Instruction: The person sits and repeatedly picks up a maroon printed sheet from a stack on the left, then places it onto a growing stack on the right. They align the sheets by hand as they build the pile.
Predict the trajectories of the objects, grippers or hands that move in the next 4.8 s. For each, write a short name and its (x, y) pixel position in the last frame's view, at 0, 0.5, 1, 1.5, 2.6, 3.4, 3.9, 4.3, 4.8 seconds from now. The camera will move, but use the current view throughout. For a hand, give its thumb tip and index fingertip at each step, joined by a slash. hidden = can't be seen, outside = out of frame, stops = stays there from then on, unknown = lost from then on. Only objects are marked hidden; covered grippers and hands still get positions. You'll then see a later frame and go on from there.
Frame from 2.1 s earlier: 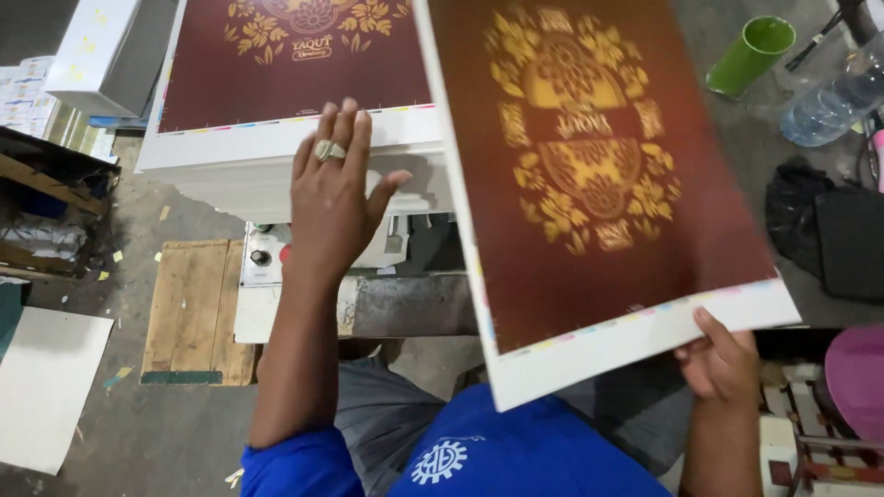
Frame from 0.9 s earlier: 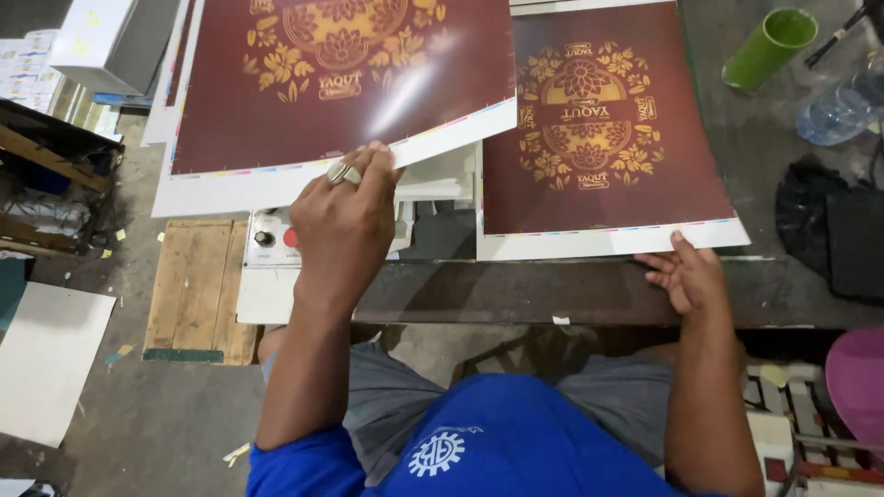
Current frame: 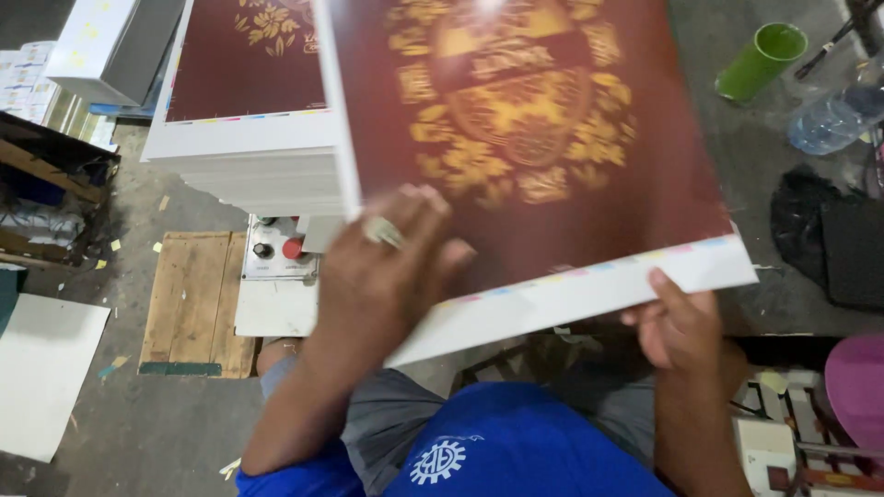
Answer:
maroon printed sheet: (518, 117) (635, 183) (606, 198) (588, 147) (684, 64) (684, 64) hidden hidden hidden
maroon printed sheet: (249, 62) (249, 62) (356, 88) (350, 86) (484, 65) (630, 206) (599, 145) (621, 117) (621, 117)
maroon printed sheet: hidden hidden hidden hidden (222, 36) (326, 53) (345, 79) (379, 75) (498, 92)
left hand: (465, 252)/(442, 209) (381, 149)/(361, 114) (375, 164)/(370, 152) (372, 190)/(373, 172) (538, 270)/(548, 228) (360, 137)/(355, 120) (391, 177)/(383, 159) (410, 203)/(406, 183) (525, 305)/(516, 249)
right hand: (656, 272)/(653, 259) (725, 351)/(732, 336) (687, 336)/(691, 323) (681, 267)/(673, 267) (593, 238)/(577, 221) (710, 351)/(713, 348) (660, 260)/(658, 250) (658, 274)/(652, 261) (610, 247)/(600, 227)

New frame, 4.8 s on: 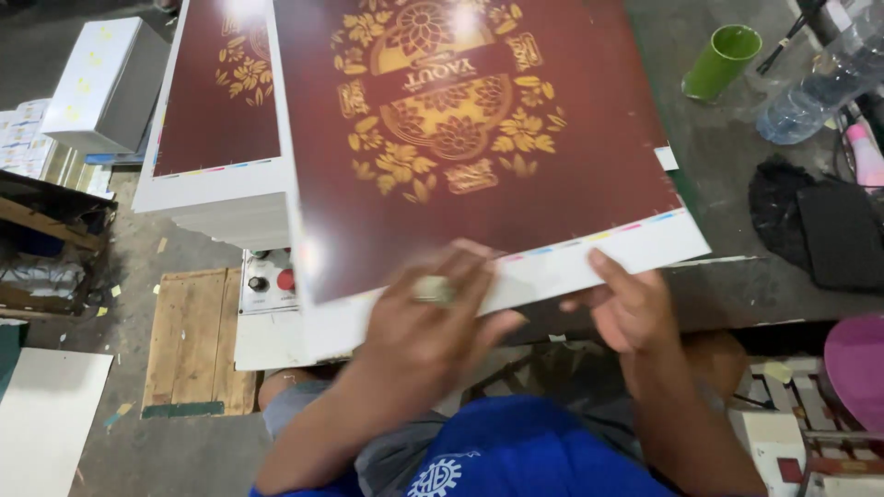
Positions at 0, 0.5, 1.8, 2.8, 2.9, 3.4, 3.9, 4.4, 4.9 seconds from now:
maroon printed sheet: (456, 117) (599, 174) (564, 140) (564, 140) (564, 140) (564, 140) hidden hidden hidden
maroon printed sheet: (221, 97) (221, 97) (309, 123) (613, 172) (625, 177) (601, 217) (577, 162) (610, 116) hidden
maroon printed sheet: hidden hidden hidden (306, 112) (307, 112) (313, 133) (302, 125) (385, 121) (543, 172)
left hand: (506, 318)/(493, 263) (387, 192)/(342, 137) (352, 206)/(347, 179) (393, 233)/(377, 180) (367, 205)/(362, 172) (365, 195)/(361, 182) (366, 205)/(361, 187) (472, 249)/(489, 208) (179, 279)/(172, 255)
right hand: (595, 253)/(584, 233) (720, 328)/(725, 307) (664, 282)/(662, 268) (732, 326)/(732, 320) (740, 339)/(738, 336) (715, 353)/(717, 343) (686, 287)/(676, 282) (567, 262)/(555, 238) (691, 293)/(693, 290)

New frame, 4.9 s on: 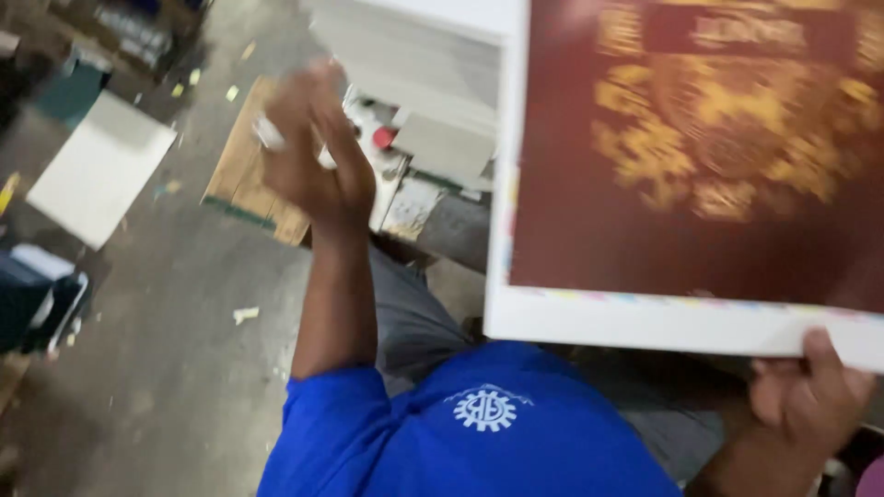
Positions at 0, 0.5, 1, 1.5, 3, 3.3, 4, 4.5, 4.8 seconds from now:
maroon printed sheet: (704, 145) (784, 223) (745, 222) (733, 155) hidden outside outside hidden hidden
maroon printed sheet: outside outside outside outside (840, 68) (797, 188) (767, 113) outside outside
black control knob: (354, 144) (344, 147) (350, 135) (383, 130) stops
left hand: (323, 101)/(322, 72) (363, 139)/(337, 138) (359, 126)/(334, 126) (542, 88)/outside (550, 63)/(545, 11) (547, 73)/(528, 18) (536, 39)/(529, 23) (669, 194)/(683, 168) (692, 288)/(711, 226)
right hand: (809, 337)/(813, 335) (806, 437)/(811, 439) (788, 417)/(797, 415) (779, 313)/(784, 301) (798, 327)/(805, 316) (783, 397)/(785, 391) (767, 280)/(759, 275) (716, 261)/(714, 232) (749, 239)/(750, 208)

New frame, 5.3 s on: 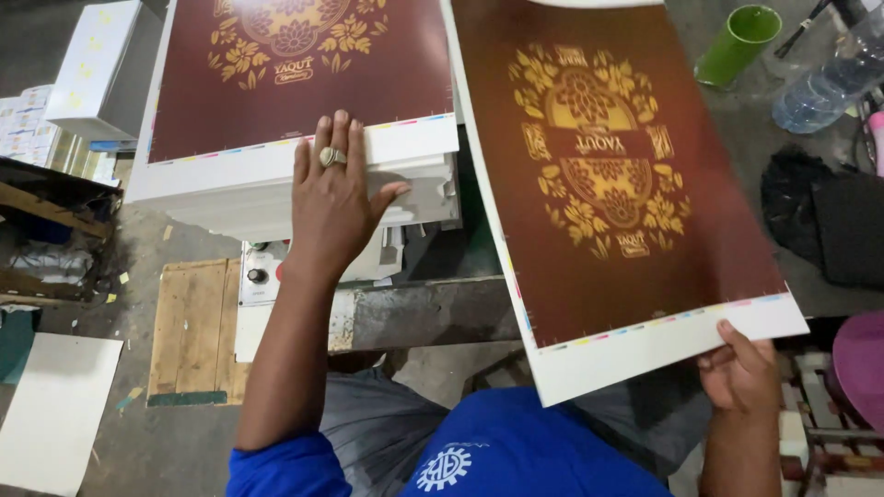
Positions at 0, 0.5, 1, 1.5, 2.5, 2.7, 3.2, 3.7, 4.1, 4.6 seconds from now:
maroon printed sheet: (608, 166) (596, 204) (574, 138) (531, 34) (531, 34) (531, 34) hidden hidden hidden hidden
maroon printed sheet: (301, 69) (309, 89) (302, 90) (402, 116) (615, 194) (605, 213) (578, 155) (588, 115) stops
maroon printed sheet: hidden hidden hidden (197, 93) (197, 93) (286, 82) (322, 106) (333, 101) (464, 127) (613, 163)
left hand: (406, 184)/(352, 122) (360, 151)/(351, 156) (367, 164)/(360, 148) (511, 257)/(520, 223) (366, 161)/(340, 130) (328, 115)/(323, 124) (376, 184)/(364, 160) (384, 209)/(382, 191) (557, 317)/(549, 260) (396, 192)/(345, 126)
right hand: (724, 323)/(725, 310) (702, 341)/(705, 330) (675, 241)/(671, 234) (587, 275)/(580, 244) (725, 350)/(729, 346) (718, 354)/(724, 349) (666, 268)/(669, 255) (652, 270)/(650, 254) (604, 257)/(594, 240) (712, 320)/(717, 311)

